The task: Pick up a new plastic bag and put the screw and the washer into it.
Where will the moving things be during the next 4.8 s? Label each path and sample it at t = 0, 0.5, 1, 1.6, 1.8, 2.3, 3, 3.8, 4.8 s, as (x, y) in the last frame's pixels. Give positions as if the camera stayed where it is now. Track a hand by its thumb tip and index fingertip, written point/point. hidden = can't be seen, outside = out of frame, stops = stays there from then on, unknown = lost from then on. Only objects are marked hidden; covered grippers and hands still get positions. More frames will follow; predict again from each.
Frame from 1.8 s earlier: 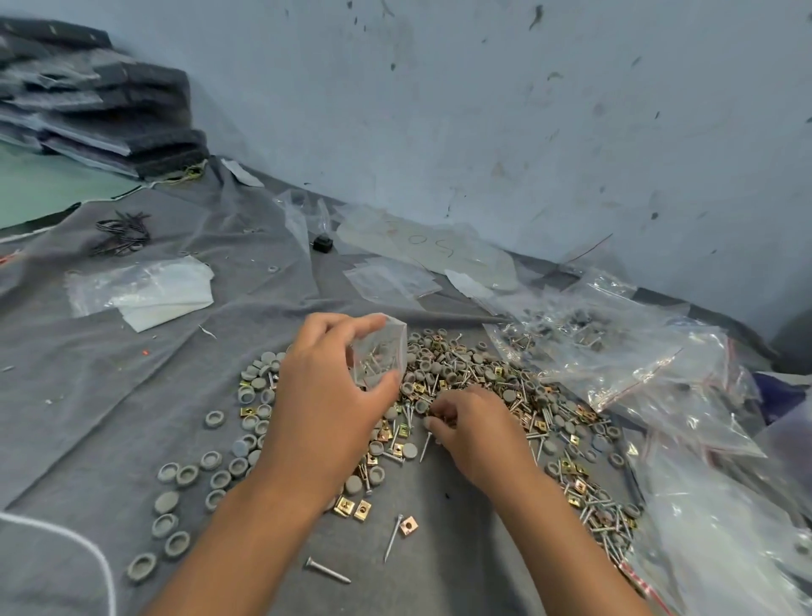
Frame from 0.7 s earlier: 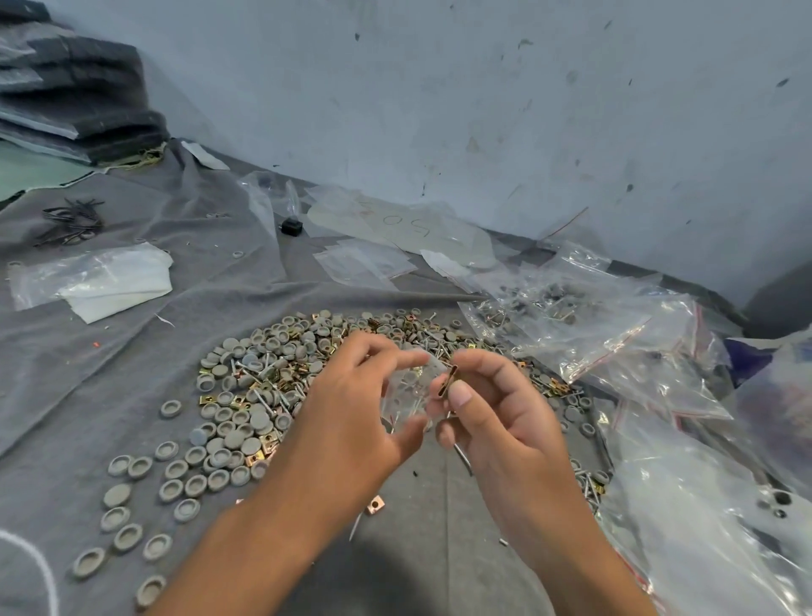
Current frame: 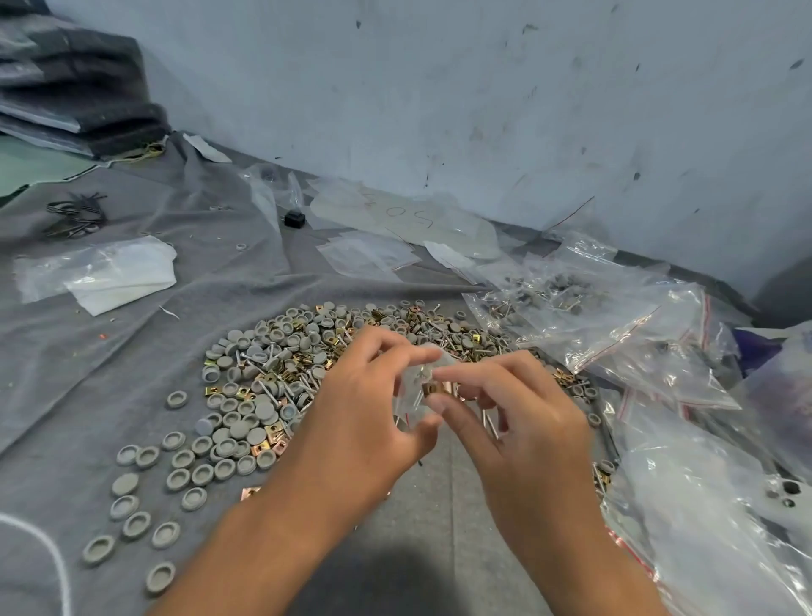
clear zip bag with red seal: (416, 389) (361, 319) (331, 307) (367, 343) (389, 373) (368, 340) (315, 308) (341, 326) (424, 382)
square brass clip washer: (313, 479) (313, 479) (347, 435) (394, 376) (403, 365) hidden hidden hidden hidden
left hand: (443, 418)/(445, 352) (367, 334)/(356, 277) (337, 322)/(326, 266) (373, 363)/(374, 304) (402, 392)/(410, 323) (377, 358)/(376, 299) (326, 322)/(314, 264) (351, 344)/(347, 286) (435, 408)/(444, 348)
right hand: (435, 396)/(435, 378) (427, 387)/(429, 387) (310, 489)/(303, 457) (400, 384)/(395, 377) (406, 375)/(405, 345) (409, 384)/(413, 375) (380, 451)/(358, 455) (374, 495)/(369, 485) (501, 372)/(507, 369)

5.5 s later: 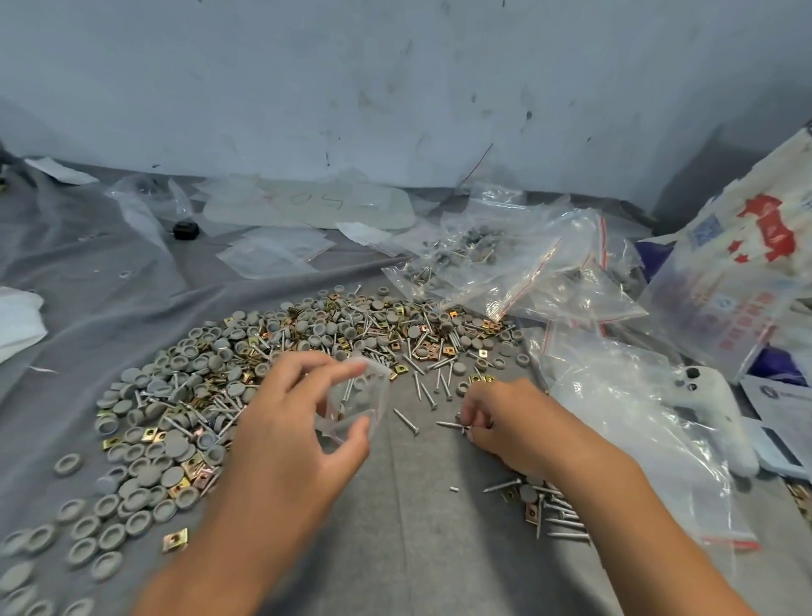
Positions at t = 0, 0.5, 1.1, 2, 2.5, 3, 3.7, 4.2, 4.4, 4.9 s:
clear zip bag with red seal: (357, 400) (358, 405) (371, 413) (353, 401) (349, 400) (359, 403) (348, 395) (339, 395) (340, 395) (346, 396)
silver screw: (450, 425) (443, 422) (380, 412) hidden hidden hidden hidden hidden hidden hidden
silver screw: (406, 422) (406, 422) (403, 420) (398, 418) (389, 400) (375, 372) hidden hidden hidden hidden
silver screw: hidden hidden hidden hidden hidden hidden hidden hidden (400, 378) (392, 339)
left hand: (369, 430)/(372, 362) (367, 439)/(372, 368) (388, 449)/(385, 377) (371, 430)/(369, 362) (367, 437)/(363, 368) (378, 438)/(371, 370) (368, 423)/(362, 357) (361, 422)/(355, 353) (362, 424)/(355, 355) (367, 422)/(362, 356)
right hand: (476, 425)/(459, 421) (459, 408)/(452, 409) (390, 414)/(393, 408) (391, 412)/(405, 408) (441, 399)/(429, 374) (375, 368)/(359, 365) (404, 387)/(402, 377) (396, 378)/(396, 375) (407, 374)/(407, 372) (401, 348)/(398, 327)

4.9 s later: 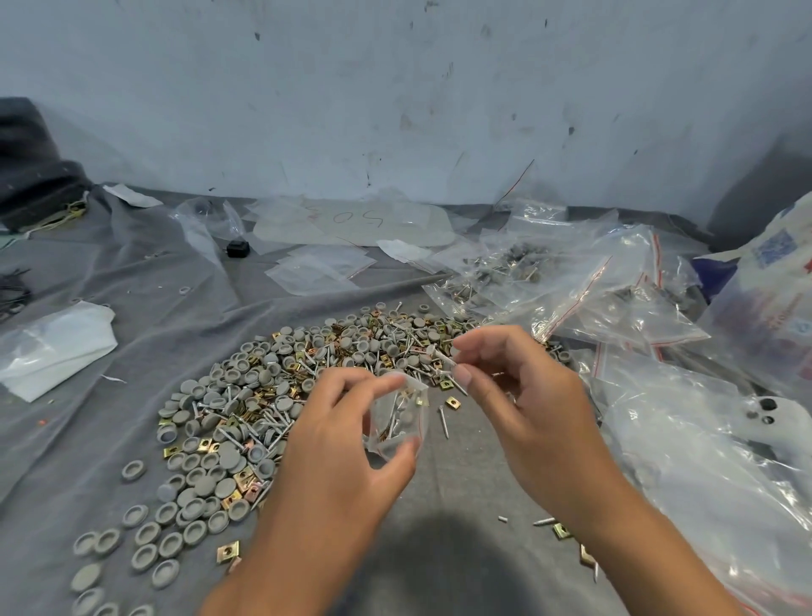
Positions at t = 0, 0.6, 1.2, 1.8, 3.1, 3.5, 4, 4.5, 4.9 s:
clear zip bag with red seal: (397, 417) (404, 422) (423, 427) (405, 428) (418, 439) (429, 424) (421, 419) (424, 424) (439, 428)
left hand: (418, 444)/(413, 377) (427, 454)/(418, 388) (430, 420)/(414, 374) (387, 395)/(359, 353) (409, 409)/(370, 358) (388, 395)/(361, 340) (374, 383)/(336, 378) (414, 399)/(361, 391) (384, 393)/(337, 356)
right hand: (453, 370)/(452, 349) (409, 418)/(415, 385) (455, 361)/(453, 368) (445, 374)/(443, 374) (430, 390)/(422, 389) (469, 368)/(457, 371) (474, 372)/(467, 367) (451, 389)/(443, 377) (457, 367)/(454, 374)

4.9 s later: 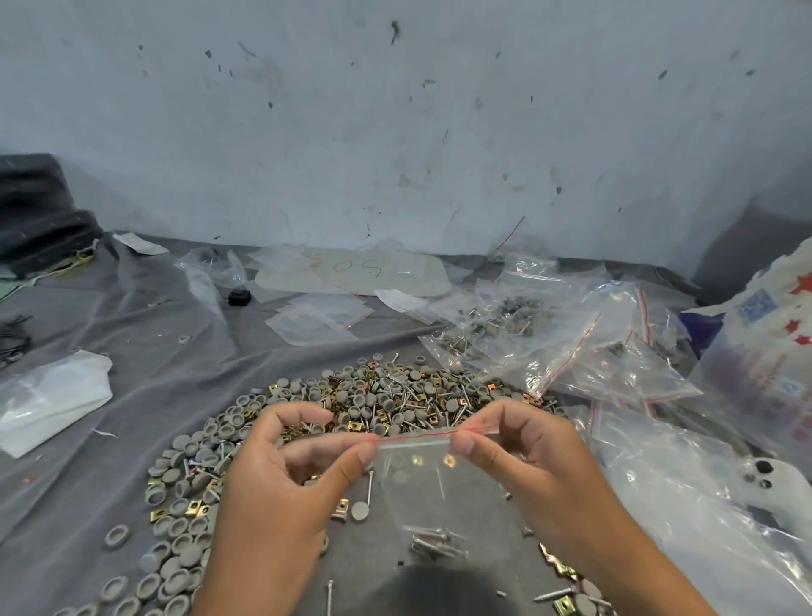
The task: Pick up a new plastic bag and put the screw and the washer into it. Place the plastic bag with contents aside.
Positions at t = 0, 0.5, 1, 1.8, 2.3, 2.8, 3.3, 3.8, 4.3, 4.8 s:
clear zip bag with red seal: (434, 498) (528, 312) hidden hidden hidden hidden hidden hidden hidden hidden
clear zip bag with red seal: hidden hidden hidden (686, 439) (445, 462) (393, 447) (421, 456) (427, 455) (395, 456) (419, 449)
left hand: (380, 461)/(334, 420) (332, 421)/(292, 403) (342, 425)/(309, 403) (379, 448)/(355, 419) (423, 471)/(422, 465) (424, 481)/(401, 491) (379, 463)/(383, 451) (378, 467)/(383, 456) (418, 509)/(416, 484) (401, 476)/(412, 480)
right hand: (451, 436)/(449, 441) (565, 289)/(560, 289) (634, 537)/(641, 496) (696, 386)/(676, 363) (484, 371)/(458, 357) (396, 467)/(406, 459) (396, 479)/(410, 462) (424, 468)/(434, 450) (423, 477)/(415, 466) (414, 476)/(420, 480)

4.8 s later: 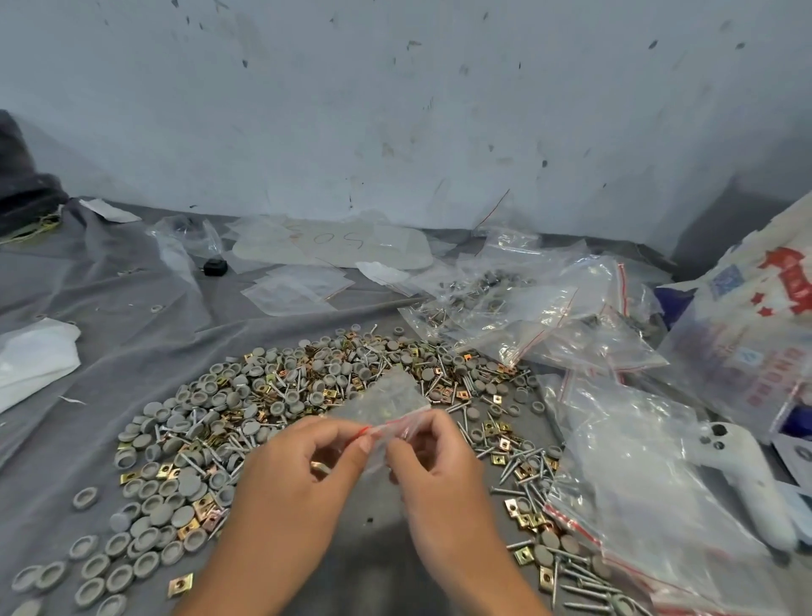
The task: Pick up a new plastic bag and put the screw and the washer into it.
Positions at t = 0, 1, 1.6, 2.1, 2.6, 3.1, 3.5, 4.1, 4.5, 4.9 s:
clear zip bag with red seal: (388, 413) (380, 441) (390, 443) (384, 447) (384, 450) (380, 448) stops
silver screw: hidden (472, 457) (439, 415) hidden hidden hidden hidden hidden hidden hidden
silver screw: hidden hidden hidden hidden (456, 434) (436, 389) hidden hidden hidden hidden
left hand: (370, 438)/(380, 442) (397, 485)/(380, 400) (402, 492)/(386, 416) (407, 481)/(390, 408) (410, 491)/(392, 406) (407, 489)/(387, 402) (398, 484)/(380, 400) (401, 484)/(383, 400) (408, 487)/(388, 401) (414, 481)/(391, 400)
right hand: (383, 439)/(389, 441) (473, 449)/(472, 451) (445, 408)/(430, 407) (409, 425)/(411, 407) (453, 433)/(463, 425) (436, 403)/(423, 398) (467, 387)/(462, 378) (456, 406)/(453, 404) (454, 400)/(447, 395) (375, 447)/(382, 428)

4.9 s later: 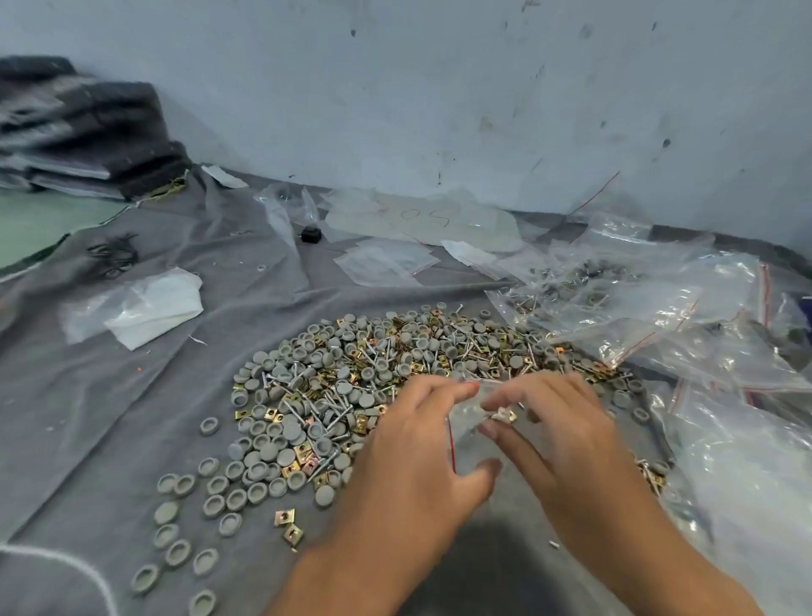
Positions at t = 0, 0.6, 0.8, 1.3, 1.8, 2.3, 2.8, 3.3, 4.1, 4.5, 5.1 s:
clear zip bag with red seal: (475, 425) (268, 285) (286, 318) (357, 367) (408, 378) (367, 342) (390, 366) (373, 347) (383, 357) (388, 362) (385, 354)
round gray plastic cap: hidden hidden hidden (406, 369) (422, 338) hidden hidden hidden hidden hidden hidden
round gray plastic cap: hidden hidden hidden (423, 360) (448, 337) (432, 424) (468, 335) hidden hidden hidden hidden
left hand: (511, 467)/(491, 381) (306, 312)/(243, 243) (315, 343)/(275, 274) (382, 400)/(367, 318) (433, 412)/(424, 329) (396, 382)/(375, 301) (420, 401)/(401, 321) (397, 381)/(380, 308) (405, 394)/(391, 320) (406, 397)/(398, 326) (406, 388)/(393, 319)
right hand: (477, 425)/(482, 408) (352, 392)/(332, 362) (357, 392)/(332, 373) (403, 373)/(406, 352) (428, 346)/(435, 324) (415, 438)/(412, 426) (445, 348)/(453, 322) (396, 426)/(400, 413) (444, 353)/(432, 353) (434, 364)/(428, 354) (415, 438)/(416, 435)

